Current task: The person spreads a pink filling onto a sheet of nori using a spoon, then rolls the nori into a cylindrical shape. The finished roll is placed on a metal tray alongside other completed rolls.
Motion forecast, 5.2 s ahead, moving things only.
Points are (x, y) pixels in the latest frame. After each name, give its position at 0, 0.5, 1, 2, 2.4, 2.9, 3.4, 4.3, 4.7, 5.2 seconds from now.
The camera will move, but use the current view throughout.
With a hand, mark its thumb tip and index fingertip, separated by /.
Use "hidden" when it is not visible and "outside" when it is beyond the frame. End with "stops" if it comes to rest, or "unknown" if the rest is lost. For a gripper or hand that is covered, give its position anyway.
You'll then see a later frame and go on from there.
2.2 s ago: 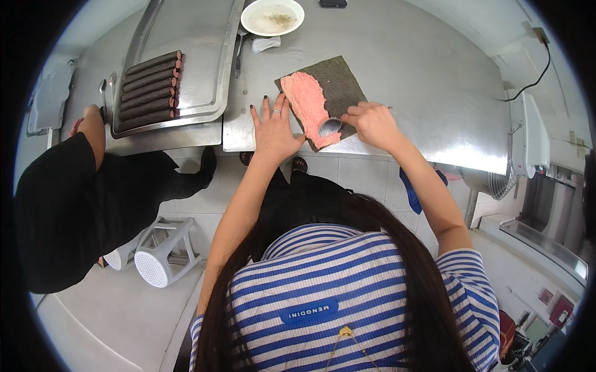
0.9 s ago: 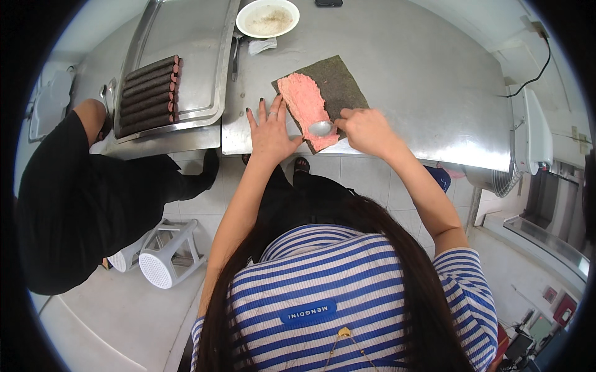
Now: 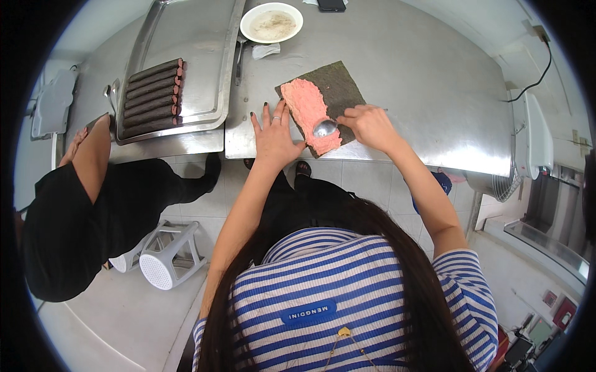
metal spoon: (337, 124) (317, 84) (321, 71) (317, 75) (321, 77) (306, 71) (310, 71) (309, 74) (301, 74) (314, 69)
right hand: (353, 126)/(342, 121) (331, 84)/(321, 81) (335, 73)/(327, 72) (326, 80)/(328, 79) (332, 81)/(332, 79) (314, 77)/(313, 74) (323, 70)/(321, 67) (322, 70)/(316, 71) (310, 72)/(310, 68) (328, 65)/(321, 66)

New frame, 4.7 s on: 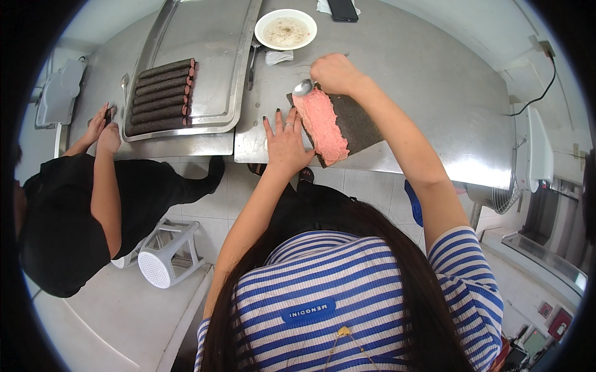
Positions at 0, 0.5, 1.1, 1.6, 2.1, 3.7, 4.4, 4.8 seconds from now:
metal spoon: (313, 82) (326, 78) (326, 104) (332, 87) (335, 79) (342, 143) (347, 128) (353, 147)
right hand: (322, 81)/(322, 77) (340, 75)/(332, 75) (340, 107)/(333, 106) (345, 91)/(336, 87) (346, 80)/(338, 78) (358, 143)/(350, 141) (357, 134)/(354, 132) (365, 150)/(365, 152)

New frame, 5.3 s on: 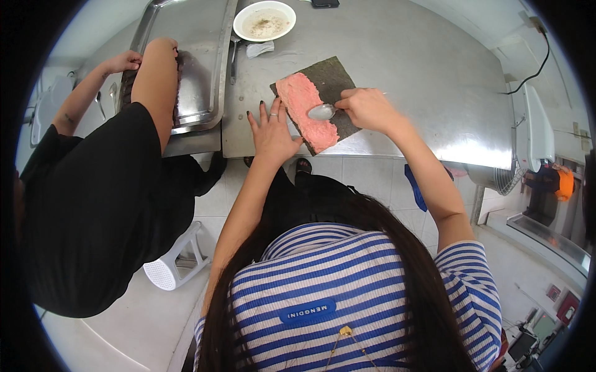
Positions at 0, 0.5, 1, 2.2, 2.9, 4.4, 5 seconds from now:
metal spoon: (335, 107) (356, 123) (324, 77) (316, 69) (335, 100) (358, 83) (338, 99)
right hand: (352, 109)/(341, 108) (370, 123)/(358, 121) (338, 79)/(327, 76) (328, 69)/(319, 69) (348, 102)/(343, 102) (364, 91)/(356, 85) (353, 102)/(341, 97)

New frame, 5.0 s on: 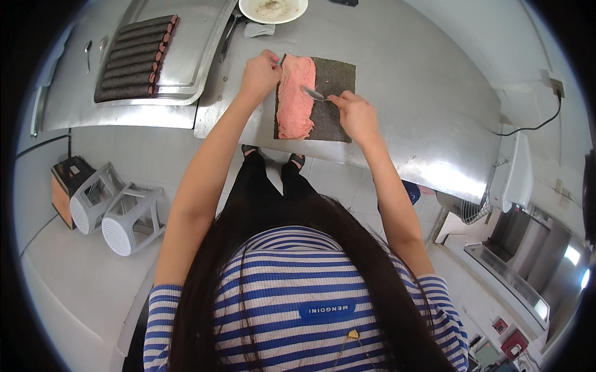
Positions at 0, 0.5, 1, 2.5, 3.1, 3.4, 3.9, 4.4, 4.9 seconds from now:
metal spoon: (326, 99) (335, 114) (327, 89) (334, 133) (308, 108) (319, 109) (327, 117) (313, 94) (313, 73)
left hand: (276, 67)/(274, 59) (274, 81)/(270, 73) (270, 126)/(268, 115) (274, 134)/(270, 120) stops
right hand: (341, 106)/(330, 98) (350, 122)/(337, 116) (340, 91)/(328, 87) (348, 140)/(338, 130) (324, 113)/(313, 105) (334, 118)/(323, 108) (343, 126)/(334, 116) (329, 101)/(316, 91) (327, 75)/(316, 68)

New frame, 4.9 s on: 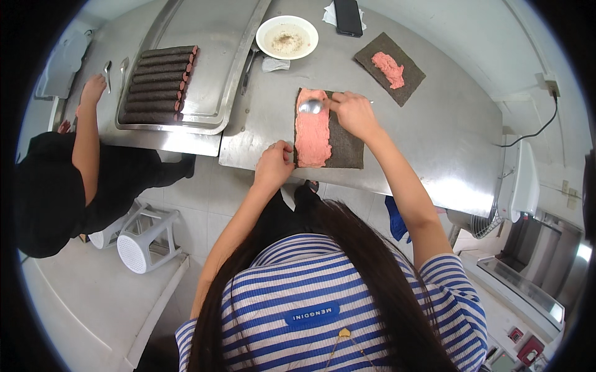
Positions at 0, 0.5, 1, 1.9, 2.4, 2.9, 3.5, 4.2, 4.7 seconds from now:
metal spoon: (325, 105) (327, 143) (333, 106) (327, 169) (350, 164) (330, 169) (320, 166) (337, 130) (341, 119)
right hand: (338, 106)/(327, 100) (343, 152)/(331, 147) (346, 116)/(336, 110) (338, 182)/(332, 169) (354, 177)/(354, 169) (334, 184)/(334, 169) (330, 177)/(327, 165) (348, 141)/(339, 134) (352, 127)/(345, 121)

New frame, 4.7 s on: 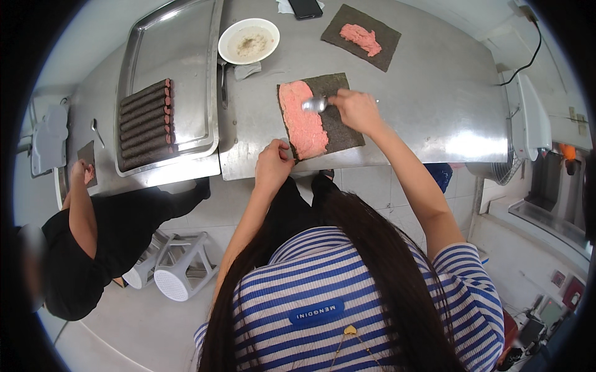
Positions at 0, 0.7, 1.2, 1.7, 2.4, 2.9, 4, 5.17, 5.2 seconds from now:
metal spoon: (329, 102) (333, 123) (342, 164) (317, 171) (329, 136) (316, 132) (325, 143) (315, 136) (314, 132)
left hand: (291, 161)/(284, 149) (291, 162)/(287, 138) (291, 162)/(287, 138) (292, 162)/(288, 138) (293, 164)/(290, 138) (293, 164)/(291, 139) (274, 90)/(271, 87) (264, 88)/(266, 92) (264, 87)/(266, 92)
right hand: (342, 106)/(333, 103) (346, 125)/(339, 127) (356, 170)/(351, 166) (328, 187)/(325, 171) (335, 156)/(334, 139) (322, 150)/(321, 135) (330, 156)/(328, 144) (321, 145)/(316, 136) (320, 141)/(315, 133)

